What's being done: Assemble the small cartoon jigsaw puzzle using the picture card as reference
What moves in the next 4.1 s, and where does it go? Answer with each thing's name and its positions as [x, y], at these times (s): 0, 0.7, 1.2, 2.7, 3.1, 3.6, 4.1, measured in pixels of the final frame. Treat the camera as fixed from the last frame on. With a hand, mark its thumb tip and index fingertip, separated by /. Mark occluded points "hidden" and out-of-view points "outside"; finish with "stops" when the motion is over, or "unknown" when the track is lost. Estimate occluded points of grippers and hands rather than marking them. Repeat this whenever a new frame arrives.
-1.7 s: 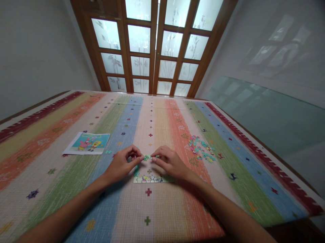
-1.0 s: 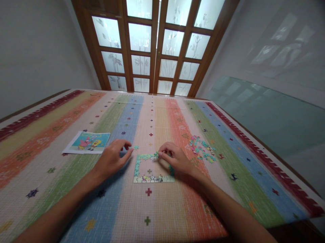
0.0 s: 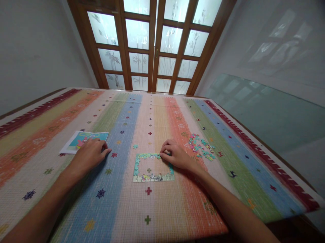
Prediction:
left hand: [110, 150]/[106, 153] [113, 149]/[105, 154] [119, 149]/[116, 148] [146, 158]/[144, 155] [149, 161]/[145, 153] [136, 149]/[134, 144] [135, 148]/[133, 147]
right hand: [161, 154]/[162, 157] [160, 156]/[159, 157] [159, 157]/[159, 158] [151, 163]/[148, 156] [151, 164]/[149, 159] [163, 156]/[162, 153] [166, 160]/[165, 156]

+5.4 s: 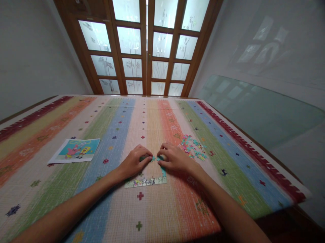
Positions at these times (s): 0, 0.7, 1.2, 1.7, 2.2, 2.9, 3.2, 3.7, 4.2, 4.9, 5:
left hand: [151, 158]/[153, 159] [150, 167]/[156, 164] [151, 169]/[156, 164] [151, 171]/[157, 163] [152, 172]/[157, 164] [152, 172]/[158, 164] [152, 172]/[157, 165] [151, 168]/[156, 158] [149, 164]/[154, 154] [129, 190]/[135, 156] [129, 191]/[135, 157]
right hand: [159, 161]/[158, 160] [159, 161]/[158, 160] [159, 161]/[158, 160] [158, 160]/[158, 161] [158, 160]/[157, 160] [159, 161]/[159, 162] [159, 161]/[159, 161] [162, 159]/[157, 160] [166, 158]/[160, 159] [165, 182]/[160, 160] [164, 180]/[160, 159]

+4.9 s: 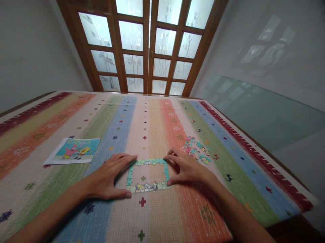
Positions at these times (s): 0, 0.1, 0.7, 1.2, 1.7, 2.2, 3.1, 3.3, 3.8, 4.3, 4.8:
partly assembled jigsaw puzzle: [148, 175] [149, 175] [148, 175] [148, 166] stops
left hand: [130, 194]/[137, 158] [130, 196]/[137, 159] [128, 193]/[137, 159] [129, 180]/[134, 160] [129, 178]/[135, 159] [128, 177]/[135, 158] [131, 174]/[135, 153] stops
right hand: [168, 186]/[163, 163] [167, 184]/[163, 162] [169, 193]/[164, 166] [167, 181]/[162, 160] [167, 179]/[162, 160] [167, 177]/[160, 157] [167, 177]/[160, 155] [168, 177]/[161, 155] [168, 176]/[160, 157] [168, 176]/[160, 157] [179, 151]/[177, 147]

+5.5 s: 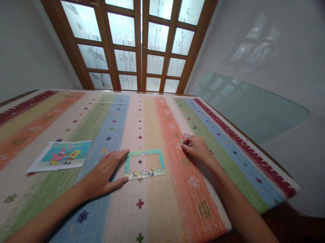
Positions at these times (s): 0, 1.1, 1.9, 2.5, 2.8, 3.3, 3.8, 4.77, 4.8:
pale patterned puzzle piece: [182, 141] [166, 158] [156, 162] [142, 168] [142, 171] stops
left hand: [126, 178]/[128, 152] [124, 173]/[128, 153] [132, 187]/[142, 180] [139, 205]/[148, 186] [138, 204]/[148, 185] [136, 203]/[147, 185] stops
right hand: [183, 145]/[184, 147] [167, 156]/[165, 155] [156, 158]/[154, 157] [145, 166]/[140, 168] [144, 165]/[139, 172] [145, 168]/[143, 169] stops

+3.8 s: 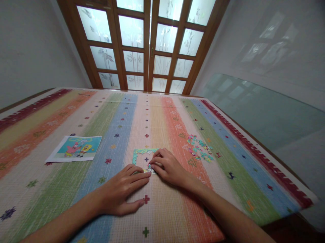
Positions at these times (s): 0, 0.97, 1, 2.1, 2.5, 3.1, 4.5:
right hand: [151, 165]/[150, 166] [150, 165]/[148, 167] [150, 165]/[148, 167] [157, 171]/[151, 173] [155, 170]/[151, 173] [155, 169]/[148, 171] [198, 142]/[196, 141]

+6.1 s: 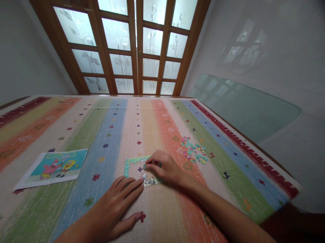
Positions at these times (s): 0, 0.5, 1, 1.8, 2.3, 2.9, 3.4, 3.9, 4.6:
right hand: [146, 167]/[146, 167] [143, 164]/[144, 166] [145, 165]/[144, 167] [146, 168]/[143, 168] [143, 173]/[142, 171] [147, 168]/[143, 167] [156, 161]/[151, 164] [178, 148]/[176, 149] [205, 150]/[204, 150]

